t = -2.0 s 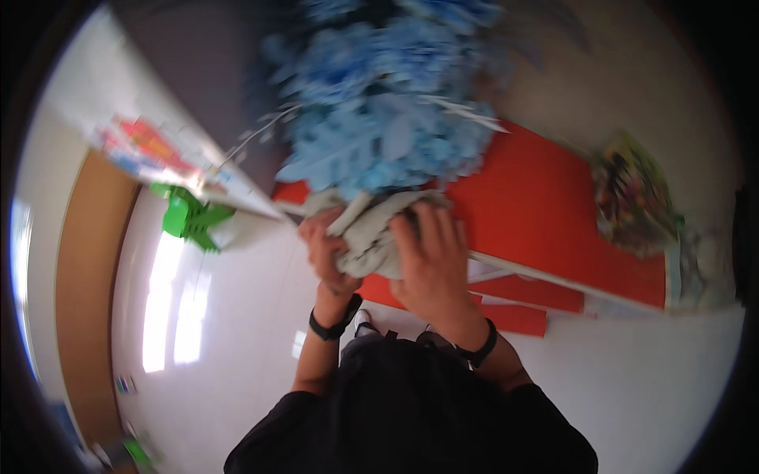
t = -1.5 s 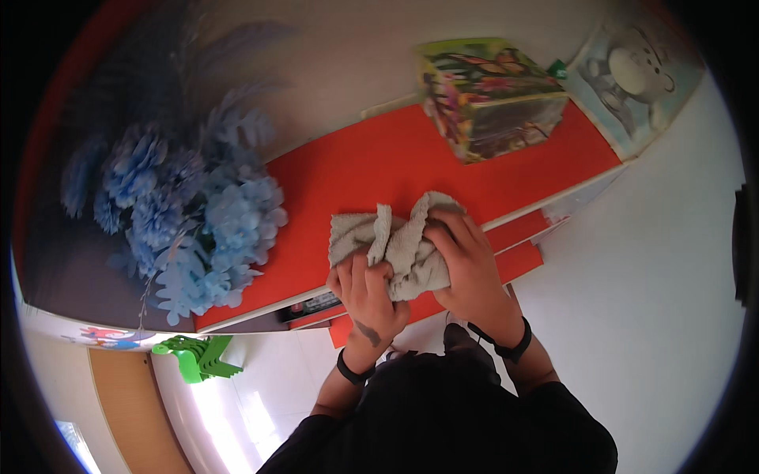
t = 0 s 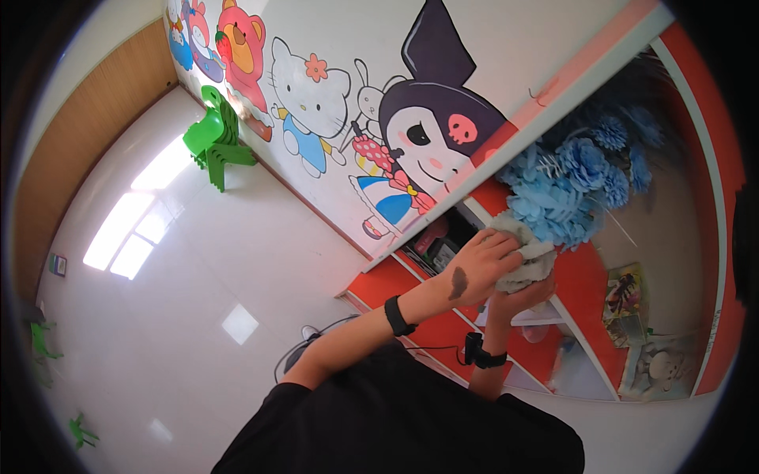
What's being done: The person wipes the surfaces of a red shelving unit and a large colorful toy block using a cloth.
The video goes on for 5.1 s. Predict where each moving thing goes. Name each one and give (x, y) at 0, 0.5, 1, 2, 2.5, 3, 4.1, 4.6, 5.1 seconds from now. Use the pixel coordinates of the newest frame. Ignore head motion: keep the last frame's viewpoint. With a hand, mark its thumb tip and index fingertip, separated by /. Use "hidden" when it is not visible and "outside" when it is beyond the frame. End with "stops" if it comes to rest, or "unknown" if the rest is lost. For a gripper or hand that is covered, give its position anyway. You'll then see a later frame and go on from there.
light gray cloth: (524, 255) (458, 225) (439, 212) (244, 62) (241, 39) (234, 35) (231, 159) (246, 196) (316, 223)
left hand: (496, 277)/(517, 260) (431, 227)/(434, 215) (394, 236)/(402, 228) (226, 69)/(231, 59) (236, 48)/(240, 37) (236, 46)/(239, 38) (227, 158)/(247, 149) (238, 159)/(275, 170) (328, 204)/(335, 204)
right hand: (503, 259)/(543, 262) (438, 228)/(478, 229) (436, 198)/(481, 206) (249, 73)/(261, 63) (242, 51)/(241, 40) (229, 48)/(233, 36) (215, 161)/(239, 148) (239, 221)/(264, 226) (302, 234)/(334, 236)

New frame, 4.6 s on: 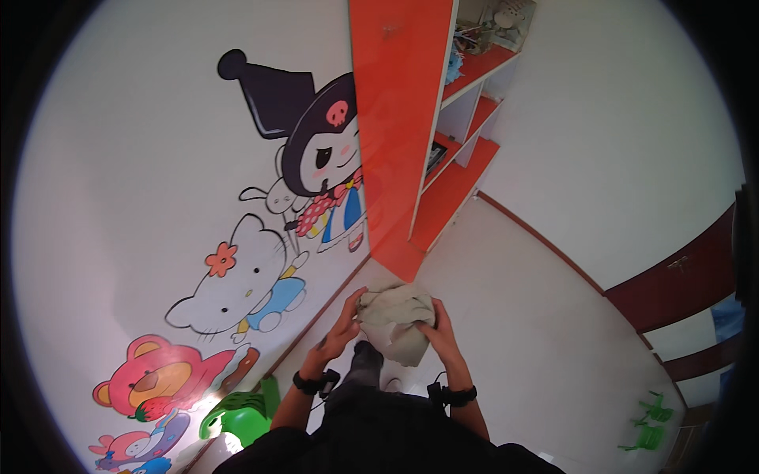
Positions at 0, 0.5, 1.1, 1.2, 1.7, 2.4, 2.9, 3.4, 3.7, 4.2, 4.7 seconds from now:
light gray cloth: (395, 318) (416, 245) (431, 121) (429, 121) (451, 100) (485, 78) (494, 68) (480, 86) (471, 81) (469, 94) (467, 106)
left hand: (364, 326)/(365, 290) (395, 238)/(397, 229) (427, 151)/(439, 131) (431, 151)/(442, 127) (458, 121)/(461, 100) (497, 83)/(492, 75) (508, 78)/(502, 68) (488, 92)/(483, 80) (483, 89)/(476, 76) (467, 102)/(460, 87) (469, 126)/(459, 113)
right hand: (416, 325)/(418, 299) (427, 256)/(426, 230) (438, 116)/(439, 100) (434, 118)/(435, 102) (459, 101)/(458, 90) (490, 89)/(487, 79) (505, 77)/(498, 66) (487, 93)/(479, 76) (479, 89)/(468, 70) (466, 89)/(455, 76) (481, 107)/(478, 102)

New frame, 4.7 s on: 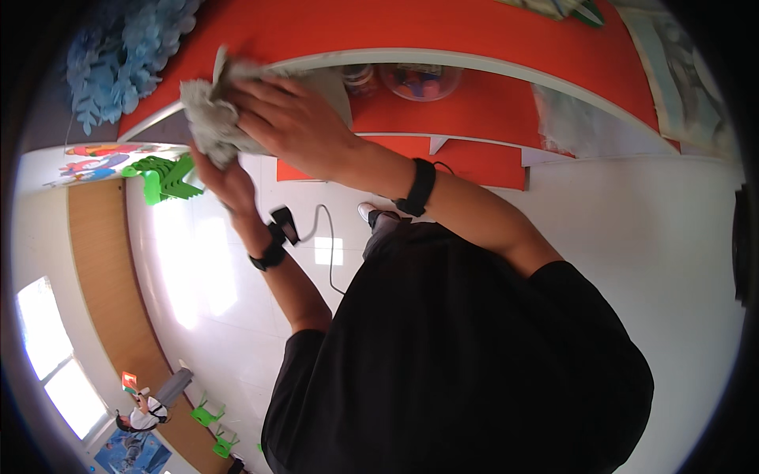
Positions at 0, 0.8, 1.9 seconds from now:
light gray cloth: (225, 113) (500, 132) (459, 187)
left hand: (229, 139)/(204, 119) (478, 153)/(497, 128) (385, 77)/(390, 94)
right hand: (257, 126)/(249, 114) (499, 156)/(505, 137) (479, 188)/(471, 163)

